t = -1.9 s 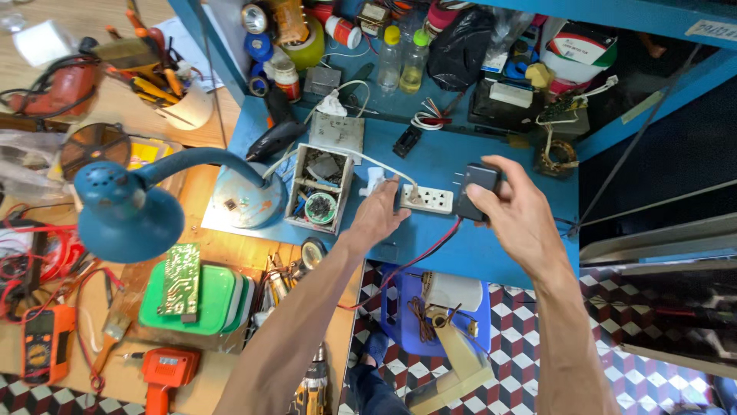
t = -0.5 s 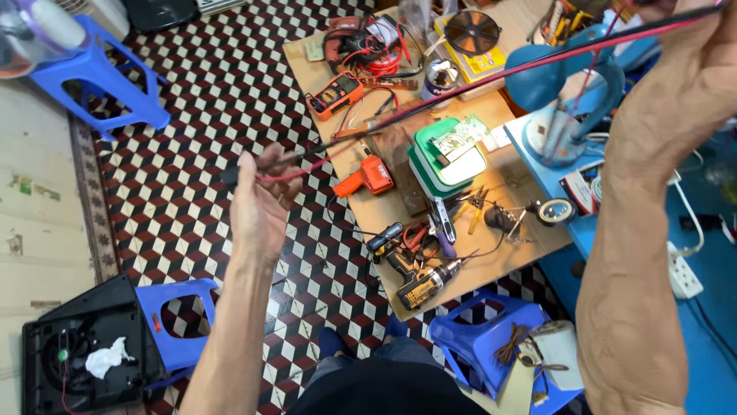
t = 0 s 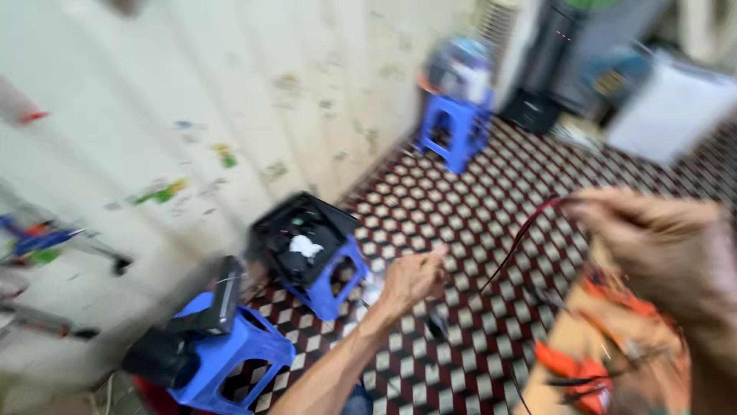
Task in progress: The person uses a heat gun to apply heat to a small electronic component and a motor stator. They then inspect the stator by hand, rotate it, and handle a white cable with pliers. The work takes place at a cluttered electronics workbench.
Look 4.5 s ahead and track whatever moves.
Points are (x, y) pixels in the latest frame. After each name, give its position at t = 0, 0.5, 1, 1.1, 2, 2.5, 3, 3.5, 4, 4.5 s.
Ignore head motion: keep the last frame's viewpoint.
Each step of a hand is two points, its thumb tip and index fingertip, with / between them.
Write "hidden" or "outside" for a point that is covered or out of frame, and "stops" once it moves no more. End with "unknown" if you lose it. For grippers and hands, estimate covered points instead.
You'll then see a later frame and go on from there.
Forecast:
black power adapter with red and black lead: (438, 326) (371, 62) (108, 72) (122, 91) outside outside hidden hidden hidden hidden
left hand: (447, 248)/(444, 276) (310, 52)/(335, 70) outside outside outside (321, 134)/(321, 142) (364, 172)/(385, 181) (418, 182)/(431, 205) (466, 249)/(452, 268) (455, 308)/(449, 317)
right hand: (583, 210)/(578, 200) (430, 88)/(423, 79) outside outside outside (346, 147)/(348, 140) (388, 185)/(399, 169) (439, 267)/(446, 277) (437, 316)/(439, 332) (495, 390)/(491, 398)

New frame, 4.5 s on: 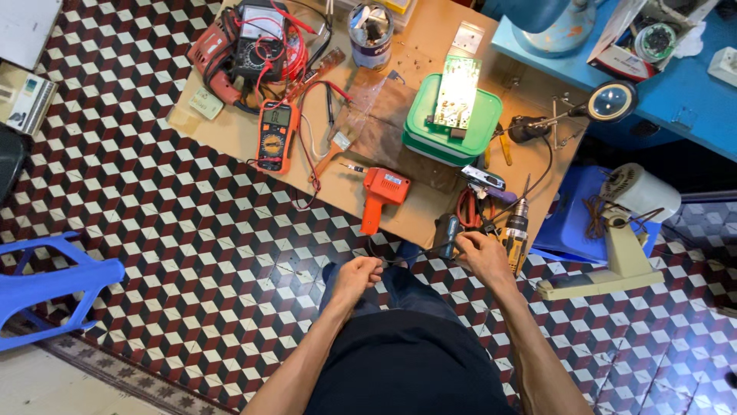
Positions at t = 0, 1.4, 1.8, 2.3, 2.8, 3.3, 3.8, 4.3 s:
left hand: (375, 258)/(381, 262) (425, 247)/(417, 246) (427, 254)/(416, 254) (445, 275)/(433, 272) (443, 283)/(435, 278) (450, 283)/(440, 274) stops
right hand: (460, 238)/(460, 238) (670, 106)/(633, 96) outside outside outside outside outside outside

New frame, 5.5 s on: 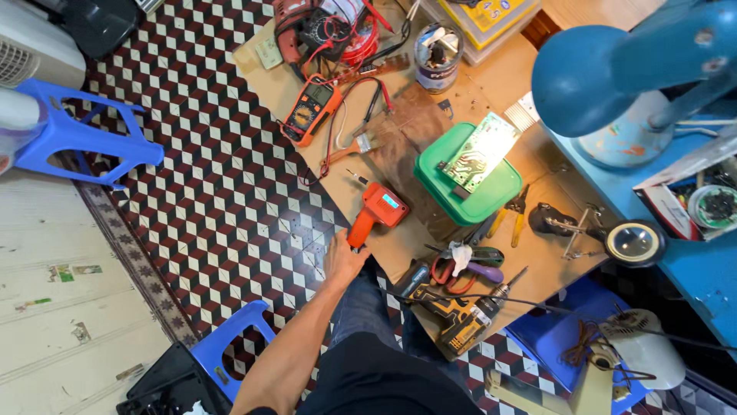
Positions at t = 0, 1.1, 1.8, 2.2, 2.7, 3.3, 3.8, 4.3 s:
orange soldering gun with black cord: (383, 206) (547, 304) outside outside outside outside outside outside
left hand: (367, 249)/(343, 229) (453, 319)/(464, 304) (709, 270)/(701, 252) (734, 249)/outside (730, 249)/outside stops
right hand: (687, 286)/(691, 285) (482, 280)/(496, 264) (734, 345)/(728, 348) (720, 304)/(710, 312) (726, 299)/(729, 298) (719, 298)/(719, 297) (712, 298)/(716, 296) (715, 293)/(716, 291)

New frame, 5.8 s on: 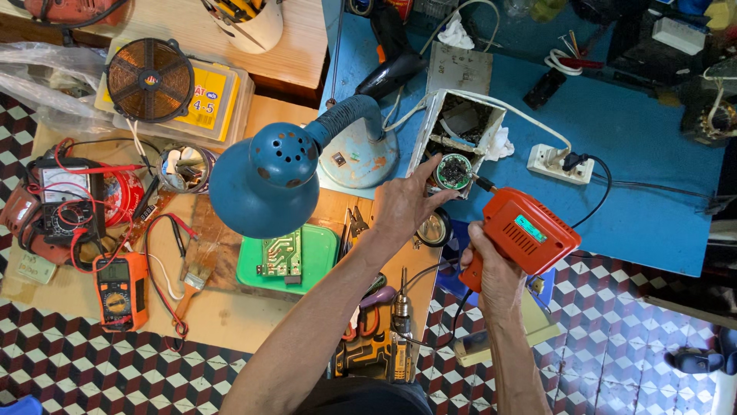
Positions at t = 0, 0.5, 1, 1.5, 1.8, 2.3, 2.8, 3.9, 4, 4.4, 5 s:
orange soldering gun with black cord: (527, 232) (534, 231) (530, 231) (528, 231) (529, 230) (505, 233) (518, 246) (335, 370) (320, 373) (296, 362) (213, 321)
left hand: (453, 197)/(434, 155) (452, 197)/(432, 156) (452, 197)/(431, 157) (453, 196)/(435, 157) (453, 195)/(434, 155) (452, 196)/(435, 155) (456, 195)/(437, 154) (217, 278)/(208, 312) (212, 283)/(200, 310) (177, 309)/(190, 308) (171, 309)/(213, 301)
right hand: (474, 230)/(480, 224) (479, 230)/(483, 228) (477, 231)/(481, 228) (474, 230)/(476, 228) (474, 229)/(478, 226) (468, 237)/(480, 229) (477, 252)/(490, 245) (292, 362)/(295, 366) (278, 366)/(283, 367) (248, 362)/(265, 352) (171, 345)/(181, 346)

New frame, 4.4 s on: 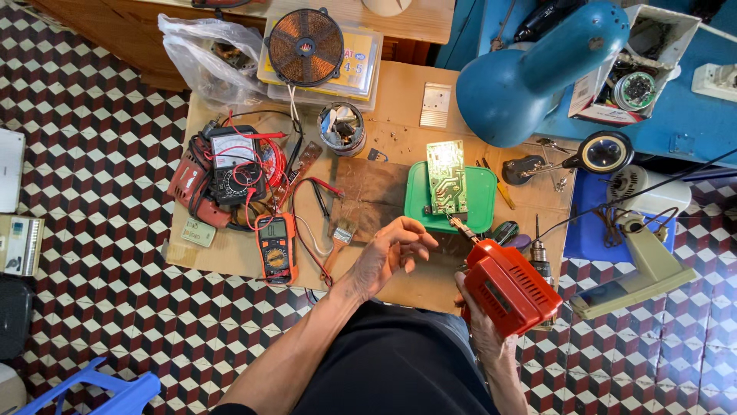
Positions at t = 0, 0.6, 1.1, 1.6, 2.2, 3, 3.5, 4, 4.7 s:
orange soldering gun with black cord: (510, 288) (453, 241) (427, 236) (435, 239) (453, 240) (448, 237) (435, 233) (408, 269) (502, 278)
left hand: (413, 234)/(420, 234) (418, 230)/(435, 230) (391, 227)/(411, 228) (389, 228)/(401, 231) (366, 217)/(371, 211) (366, 217)/(376, 214) (347, 226)/(359, 223) (350, 262)/(353, 259) (491, 266)/(491, 242)
right hand: (460, 293)/(467, 286) (419, 264)/(417, 270) (400, 264)/(400, 269) (401, 267)/(397, 275) (423, 266)/(412, 261) (425, 263)/(412, 263) (406, 266)/(406, 271) (398, 290)/(397, 304) (513, 318)/(512, 317)

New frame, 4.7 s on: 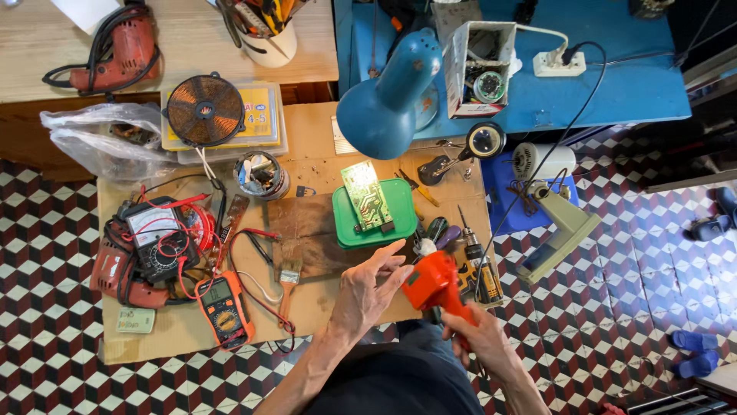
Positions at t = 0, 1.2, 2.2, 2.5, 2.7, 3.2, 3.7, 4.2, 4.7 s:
orange soldering gun with black cord: (433, 281) (477, 189) (467, 180) stops
clear plastic bag of motor stators: (109, 141) (109, 141) (109, 141) (109, 141) (109, 141) (109, 141) (109, 141) (127, 143) (99, 139)
left hand: (403, 272)/(399, 251) (410, 373)/(402, 371) outside outside outside (151, 387)/(179, 376) (129, 229)/(125, 220) (113, 193)/(117, 190) (106, 153)/(109, 154)
right hand: (449, 314)/(450, 314) (484, 222)/(491, 223) (366, 324)/(372, 306) (345, 358)/(351, 336) (303, 363)/(312, 337) (284, 347)/(296, 324) (291, 312)/(307, 296) (253, 290)/(273, 277) (54, 162)/(70, 157)

